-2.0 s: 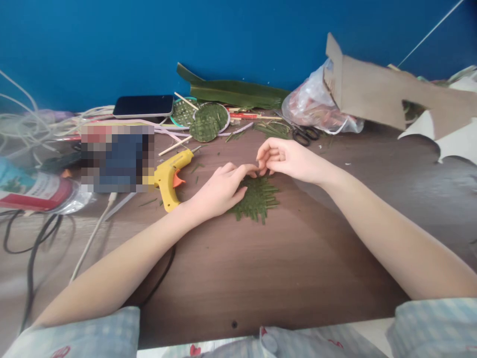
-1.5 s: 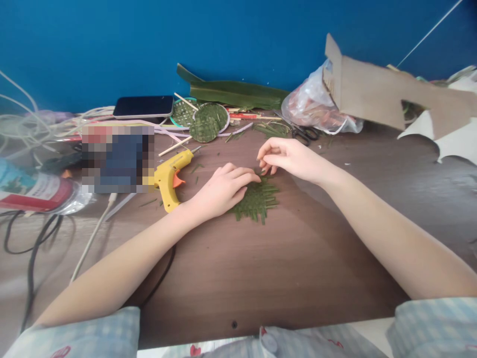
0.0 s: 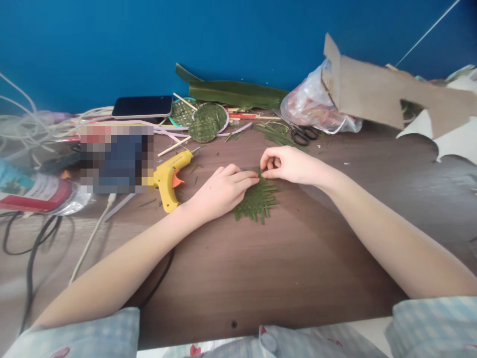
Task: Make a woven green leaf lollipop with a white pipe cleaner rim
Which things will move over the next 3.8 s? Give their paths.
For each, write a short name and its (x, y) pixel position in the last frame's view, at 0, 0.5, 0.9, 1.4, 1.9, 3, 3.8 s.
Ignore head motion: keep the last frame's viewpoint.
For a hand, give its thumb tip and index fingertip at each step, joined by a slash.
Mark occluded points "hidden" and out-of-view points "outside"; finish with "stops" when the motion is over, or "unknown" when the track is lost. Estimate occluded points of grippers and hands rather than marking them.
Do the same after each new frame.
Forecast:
right hand: (265, 176)/(265, 172) (263, 182)/(264, 172) (266, 186)/(264, 173) (265, 188)/(264, 173) (267, 197)/(265, 176) (263, 194)/(265, 178) (259, 194)/(265, 178)

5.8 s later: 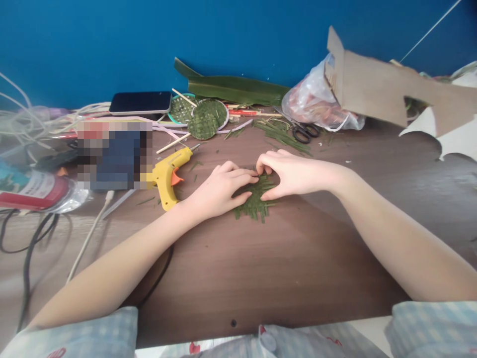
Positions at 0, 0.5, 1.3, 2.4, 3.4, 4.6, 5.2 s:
left hand: (249, 195)/(257, 183) (249, 195)/(257, 183) (250, 198)/(258, 184) (249, 205)/(258, 183) (253, 206)/(258, 185) (254, 206)/(258, 185) (253, 201)/(257, 185)

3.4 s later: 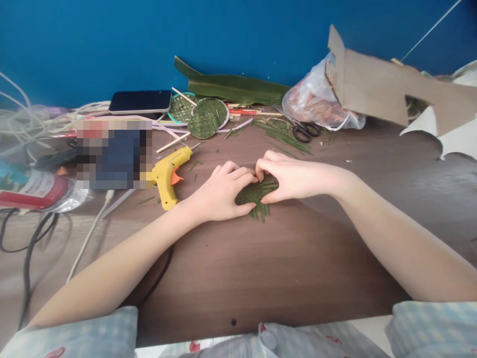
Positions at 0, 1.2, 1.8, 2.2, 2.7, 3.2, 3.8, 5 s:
left hand: (253, 206)/(258, 184) (254, 205)/(258, 185) (253, 200)/(257, 184) (238, 185)/(258, 180) (249, 198)/(255, 180) (249, 199)/(255, 181) (239, 183)/(240, 169) (243, 191)/(254, 178)
right hand: (263, 201)/(264, 183) (262, 199)/(266, 184) (261, 197)/(265, 184) (263, 201)/(264, 183) (265, 199)/(265, 184) (266, 199)/(265, 183) (288, 147)/(284, 145) (266, 171)/(266, 168)

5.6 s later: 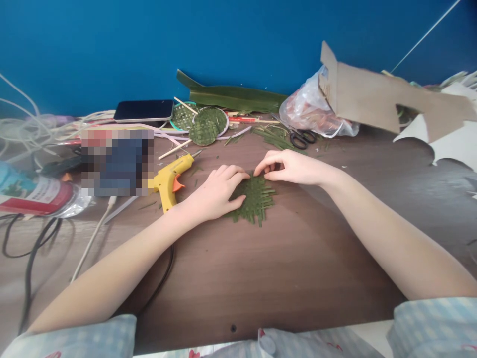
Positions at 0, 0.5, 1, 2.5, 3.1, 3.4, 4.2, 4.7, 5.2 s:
left hand: (244, 195)/(249, 180) (243, 196)/(249, 180) (243, 196)/(249, 180) (223, 171)/(235, 174) (240, 200)/(250, 209) (236, 220)/(249, 207) (235, 221)/(238, 219) (234, 218)/(235, 221) (238, 211)/(240, 215)
right hand: (269, 177)/(256, 178) (268, 177)/(256, 179) (278, 154)/(269, 152) (280, 155)/(285, 159) (281, 160)/(289, 160) (277, 170)/(281, 171) (259, 218)/(266, 221) (258, 216)/(265, 221) (278, 176)/(274, 180)

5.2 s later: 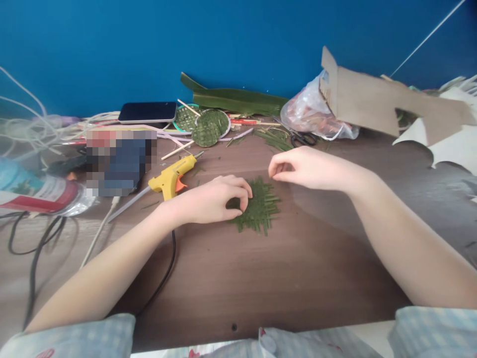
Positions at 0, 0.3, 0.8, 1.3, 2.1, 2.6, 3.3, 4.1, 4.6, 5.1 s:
round woven leaf lollipop with white back and wooden stick: (206, 131) (206, 131) (206, 131) (206, 131) (206, 131) (206, 131) (206, 131) (204, 130) (212, 112) (255, 201)
left hand: (240, 212)/(241, 215) (250, 213)/(250, 214) (254, 217)/(252, 217) (254, 217)/(252, 217) (259, 217)/(251, 215) (240, 187)/(240, 191) (231, 194)/(232, 189) (171, 148)/(174, 148) (169, 143)/(172, 144) (203, 197)/(205, 202)
right hand: (279, 177)/(275, 181) (280, 195)/(283, 195) (272, 214)/(273, 215) (272, 211)/(271, 215) (274, 209)/(272, 210) (282, 165)/(279, 164) (278, 174)/(277, 174) (281, 162)/(280, 161) stops

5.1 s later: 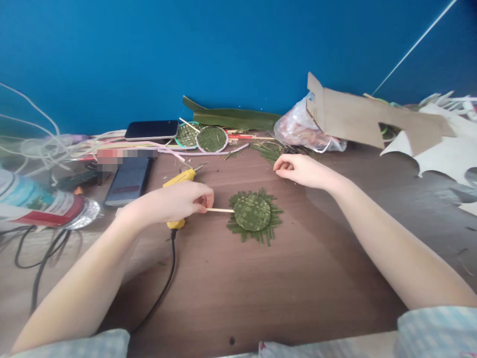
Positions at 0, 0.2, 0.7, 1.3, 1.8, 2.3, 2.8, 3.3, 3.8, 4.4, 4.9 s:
round woven leaf lollipop with white back and wooden stick: (252, 212) (254, 213) (256, 213) (256, 213) (256, 213) (255, 213) (255, 213) (255, 213) (255, 213) (248, 184) (248, 186)
left hand: (203, 209)/(205, 214) (205, 211)/(206, 215) (207, 210)/(207, 214) (240, 232)/(256, 219) (240, 232)/(255, 219) (229, 197)/(245, 197) (231, 204)/(242, 206) (231, 205)/(240, 207) (221, 210)/(220, 216) (227, 198)/(226, 203) (182, 191)/(167, 192)
right hand: (278, 173)/(276, 173) (278, 173)/(276, 173) (278, 174)/(276, 174) (272, 196)/(275, 196) (277, 178)/(279, 180) (297, 157)/(294, 157) (265, 193)/(266, 193) (262, 200)/(267, 198) (269, 182)/(271, 185) (272, 172)/(273, 174) (269, 173)/(270, 177)

